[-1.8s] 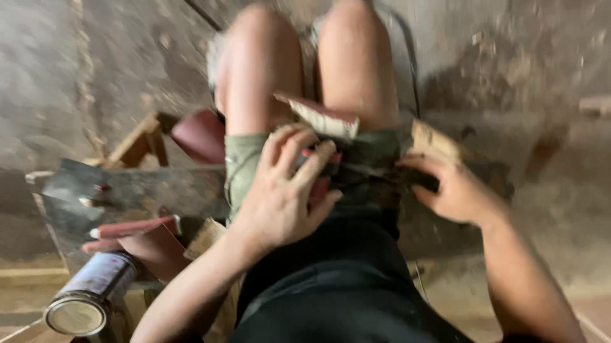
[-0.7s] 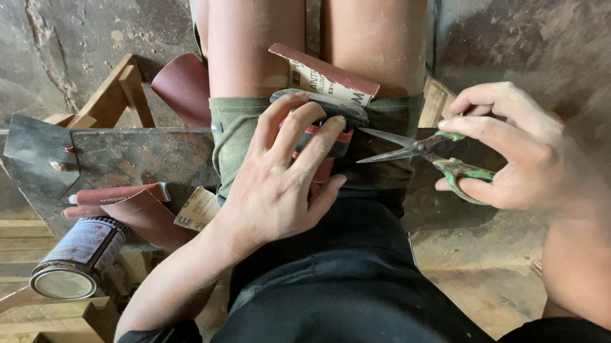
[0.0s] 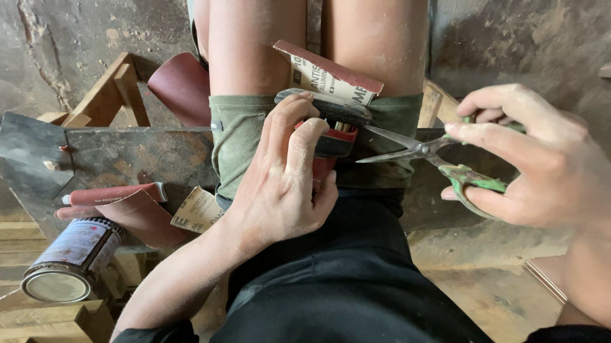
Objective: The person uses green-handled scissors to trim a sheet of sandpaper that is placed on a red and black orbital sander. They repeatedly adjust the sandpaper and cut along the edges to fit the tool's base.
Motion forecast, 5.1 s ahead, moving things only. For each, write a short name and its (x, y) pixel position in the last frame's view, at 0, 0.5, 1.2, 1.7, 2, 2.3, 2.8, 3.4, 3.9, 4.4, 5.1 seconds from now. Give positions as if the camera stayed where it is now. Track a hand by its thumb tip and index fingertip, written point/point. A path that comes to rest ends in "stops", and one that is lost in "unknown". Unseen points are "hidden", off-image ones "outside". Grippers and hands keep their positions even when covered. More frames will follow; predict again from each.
green-handled scissors: (437, 152) (443, 148) (455, 123) (429, 154) (437, 145) (441, 135) (453, 119) (459, 124) (457, 117) (455, 120) (463, 120)
red and black orbital sander: (325, 143) (322, 142) (317, 132) (317, 135) (319, 137) (319, 135) (320, 127) (317, 126) (316, 127) (318, 126) (325, 136)
reddish-brown sandpaper sheet with printed backing: (328, 76) (325, 75) (317, 69) (318, 72) (319, 74) (318, 73) (318, 66) (332, 67) (334, 74) (338, 80) (340, 87)
left hand: (328, 173)/(324, 121) (320, 171)/(326, 116) (335, 170)/(305, 79) (320, 167)/(304, 83) (311, 168)/(311, 85) (306, 171)/(311, 85) (311, 168)/(309, 72) (280, 79)/(332, 9) (276, 70)/(330, 35) (297, 97)/(327, 58) (316, 112)/(322, 87)
right hand: (448, 190)/(452, 129) (471, 178)/(455, 116) (483, 145)/(443, 90) (446, 195)/(425, 131) (461, 179)/(425, 121) (470, 159)/(428, 110) (480, 144)/(435, 96) (487, 143)/(443, 97) (486, 134)/(441, 89) (483, 135)/(441, 90) (493, 135)/(449, 90)

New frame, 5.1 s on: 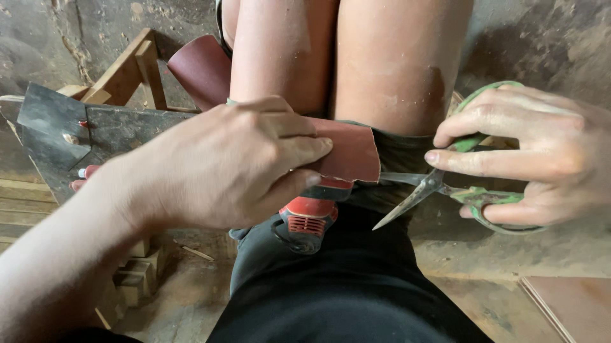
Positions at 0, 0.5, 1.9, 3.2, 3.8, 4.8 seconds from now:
green-handled scissors: (447, 185) (449, 183) (447, 188) (450, 169) stops
red and black orbital sander: (313, 197) (308, 200) (309, 204) (321, 184) (322, 187) (321, 202)
reddish-brown sandpaper sheet with printed backing: (334, 149) (330, 159) (334, 157) (330, 127) (326, 121) (323, 123)
left hand: (307, 177)/(317, 151) (326, 154)/(320, 146) (344, 180)/(355, 156) (344, 158)/(370, 137) (337, 165)/(373, 147) (355, 170)/(379, 140)
right hand: (472, 201)/(437, 158) (470, 203)/(436, 158) (464, 206)/(435, 163) (484, 180)/(440, 148) (482, 187)/(440, 150) (481, 187)/(439, 150)

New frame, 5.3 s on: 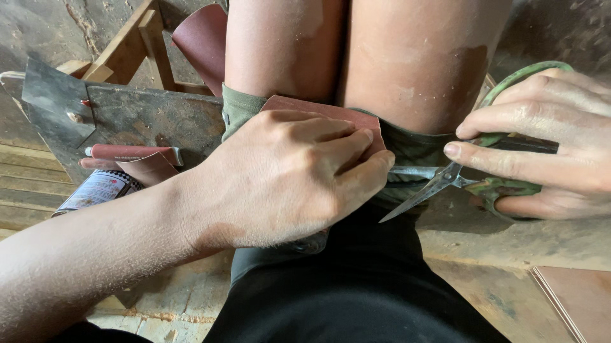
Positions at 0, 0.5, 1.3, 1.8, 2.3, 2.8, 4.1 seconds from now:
green-handled scissors: (463, 176) (463, 176) (464, 170) (462, 164) (463, 165) (462, 164) (464, 150)
red and black orbital sander: (315, 219) (316, 218) (321, 222) (325, 214) (326, 213) (323, 213) (333, 201)
reddish-brown sandpaper sheet with printed backing: (322, 127) (321, 126) (324, 128) (324, 121) (322, 125) (320, 121) (327, 109)
left hand: (350, 184)/(379, 151) (357, 178)/(380, 151) (361, 181)/(387, 150) (370, 176)/(390, 144) (348, 179)/(373, 140) (351, 171)/(376, 135) (347, 175)/(383, 130)
right hand: (503, 198)/(455, 157) (503, 197)/(455, 157) (505, 197)/(454, 155) (502, 187)/(454, 148) (503, 190)/(457, 150) (501, 190)/(456, 148) (492, 146)/(461, 139)

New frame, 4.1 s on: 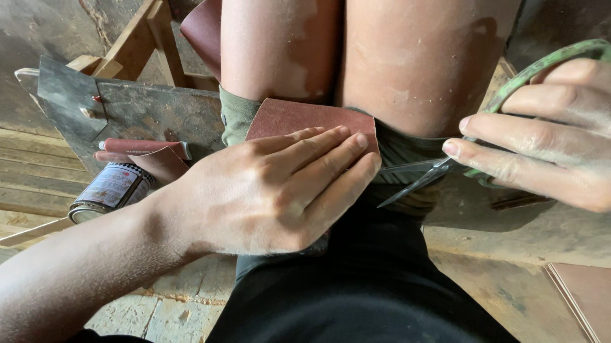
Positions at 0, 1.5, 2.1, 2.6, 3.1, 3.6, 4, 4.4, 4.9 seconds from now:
red and black orbital sander: (317, 219) hidden (311, 236) hidden hidden hidden hidden (327, 214) (325, 215)
reddish-brown sandpaper sheet with printed backing: (313, 129) (316, 138) (311, 137) (311, 136) (310, 135) (309, 140) (318, 131) (315, 144) (310, 144)
left hand: (332, 193)/(367, 151) (350, 183)/(361, 156) (334, 181)/(341, 151) (338, 183)/(344, 157) (333, 182)/(342, 146) (335, 182)/(346, 150) (346, 176)/(358, 146) (332, 190)/(364, 136) (344, 182)/(363, 138)
right hand: (490, 158)/(456, 151) (487, 176)/(457, 153) (484, 171)/(456, 154) (479, 162)/(450, 156) (475, 174)/(448, 153) (475, 169)/(451, 150) (483, 155)/(459, 146) (469, 169)/(446, 162) (476, 166)/(448, 153)

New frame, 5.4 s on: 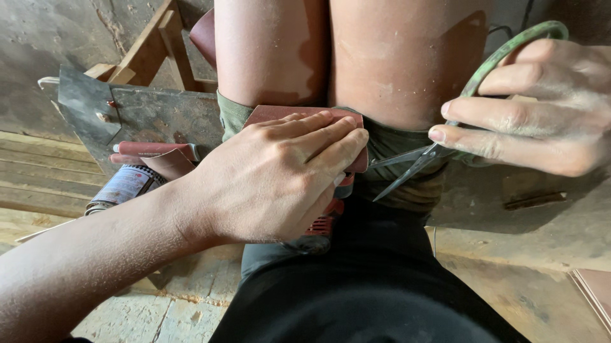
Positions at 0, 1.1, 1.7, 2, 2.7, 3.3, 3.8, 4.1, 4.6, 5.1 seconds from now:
red and black orbital sander: (323, 200) (328, 203) (323, 204) (324, 205) (329, 199) (335, 191) stops
left hand: (328, 180)/(354, 124) (350, 173)/(364, 128) (343, 176)/(362, 129) (343, 175)/(365, 126) (342, 177)/(364, 122) (336, 171)/(365, 120) (341, 167)/(361, 122) (340, 167)/(362, 124) (321, 172)/(358, 119) (327, 172)/(361, 123)
right hand: (469, 144)/(440, 138) (465, 146)/(439, 146) (457, 151)/(435, 148) (456, 152)/(435, 147) (450, 142)/(445, 121) (457, 138)/(445, 126) (457, 138)/(445, 127) stops

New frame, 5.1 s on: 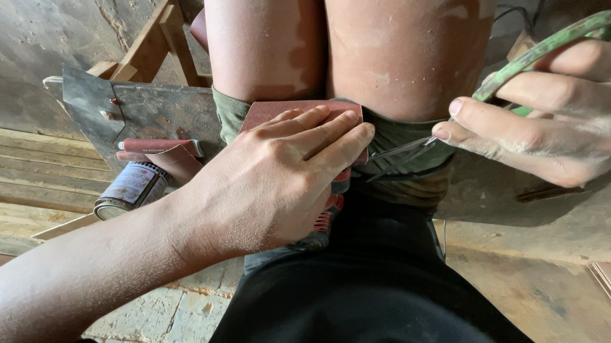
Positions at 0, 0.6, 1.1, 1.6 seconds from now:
green-handled scissors: (450, 134) (449, 132) (440, 170) (433, 190)
red and black orbital sander: (328, 195) (287, 205) (260, 231) (268, 213)
reddish-brown sandpaper sheet with printed backing: (304, 129) (295, 149) (268, 185) (282, 157)
left hand: (321, 174)/(356, 121) (319, 136)/(350, 95) (263, 208)/(303, 172) (270, 151)/(277, 133)
right hand: (459, 137)/(449, 119) (457, 130)/(447, 118) (463, 167)/(432, 158) (435, 202)/(434, 172)

